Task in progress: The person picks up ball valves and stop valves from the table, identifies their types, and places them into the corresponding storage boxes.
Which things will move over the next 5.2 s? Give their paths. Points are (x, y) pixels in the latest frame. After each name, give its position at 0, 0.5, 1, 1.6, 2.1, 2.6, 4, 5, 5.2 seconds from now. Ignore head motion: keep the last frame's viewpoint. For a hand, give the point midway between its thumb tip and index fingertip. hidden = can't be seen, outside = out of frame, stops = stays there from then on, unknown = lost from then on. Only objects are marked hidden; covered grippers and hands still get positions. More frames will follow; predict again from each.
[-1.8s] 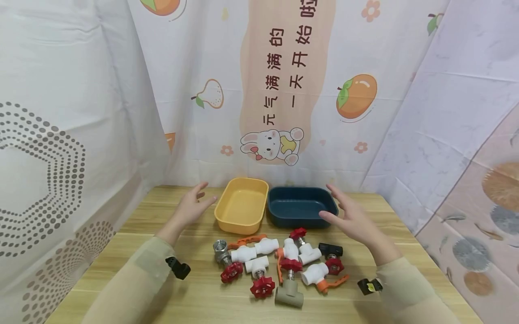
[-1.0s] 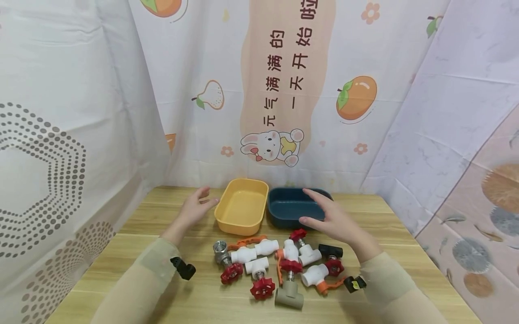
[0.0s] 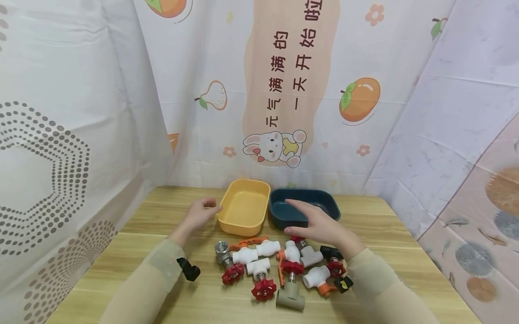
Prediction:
right hand: (283, 217) (279, 221) (275, 226) (269, 234) (267, 239) (263, 245) stops

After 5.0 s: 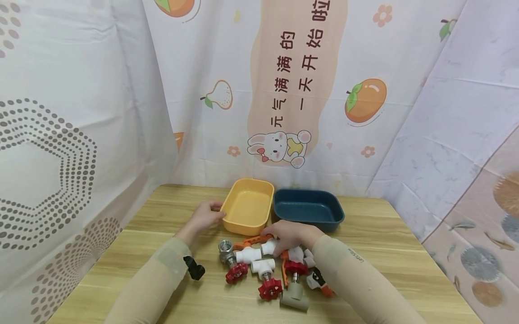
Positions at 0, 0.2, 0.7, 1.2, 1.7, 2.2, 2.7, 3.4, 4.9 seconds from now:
white ball valve with orange lever: (268, 246) (269, 245) (272, 242) (274, 240) (279, 237) (285, 232) (290, 226) (291, 216) (265, 198)
right hand: (264, 249) (266, 247) (269, 245) (271, 244) (274, 241) (281, 235) (286, 230) (288, 219) (261, 202)

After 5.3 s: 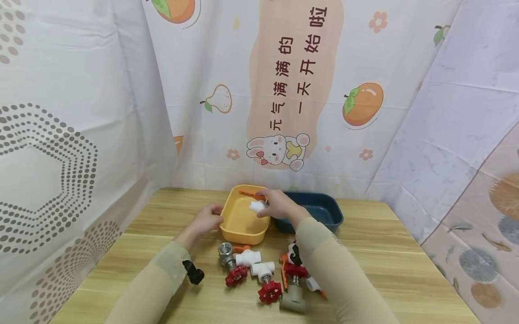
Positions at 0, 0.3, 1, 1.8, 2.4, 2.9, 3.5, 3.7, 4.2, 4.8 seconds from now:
white ball valve with orange lever: (257, 203) (255, 207) (253, 210) (255, 222) stops
right hand: (252, 207) (251, 210) (249, 214) (255, 207) (263, 204) (270, 204) (277, 205) (281, 208) (291, 215) (305, 225)

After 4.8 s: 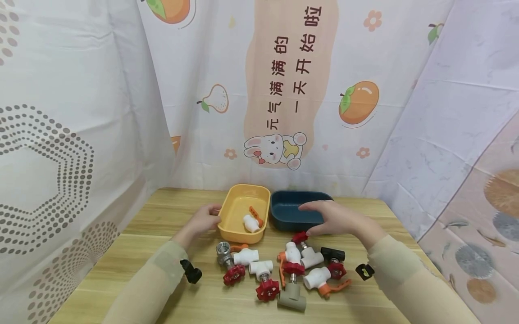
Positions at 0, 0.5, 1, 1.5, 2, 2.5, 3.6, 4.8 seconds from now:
right hand: (302, 223) (310, 230) (318, 234) (320, 246) (320, 256) (319, 265) (314, 284) (315, 290)

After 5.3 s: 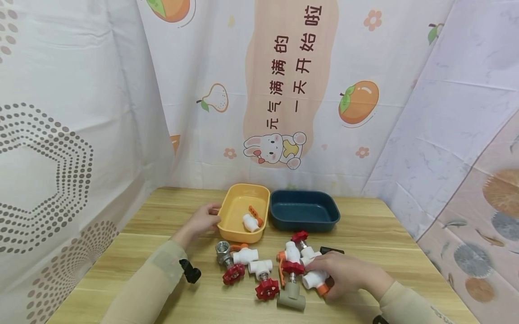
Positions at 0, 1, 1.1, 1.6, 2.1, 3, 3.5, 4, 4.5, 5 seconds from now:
white ball valve with orange lever: (317, 281) (317, 275) (317, 274) (317, 266) (319, 257) (313, 243) (305, 233) (294, 222) (284, 211) (276, 202)
right hand: (314, 291) (313, 285) (313, 284) (315, 275) (316, 263) (311, 250) (301, 238) (290, 228) (279, 216) (270, 205)

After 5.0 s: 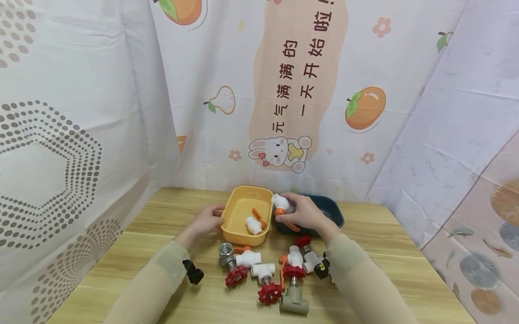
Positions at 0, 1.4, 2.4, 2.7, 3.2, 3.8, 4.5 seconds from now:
white ball valve with orange lever: (281, 205) (270, 195) (260, 204) (254, 203) stops
right hand: (275, 208) (264, 196) (260, 199) (262, 198) (262, 199) (263, 197) (272, 192)

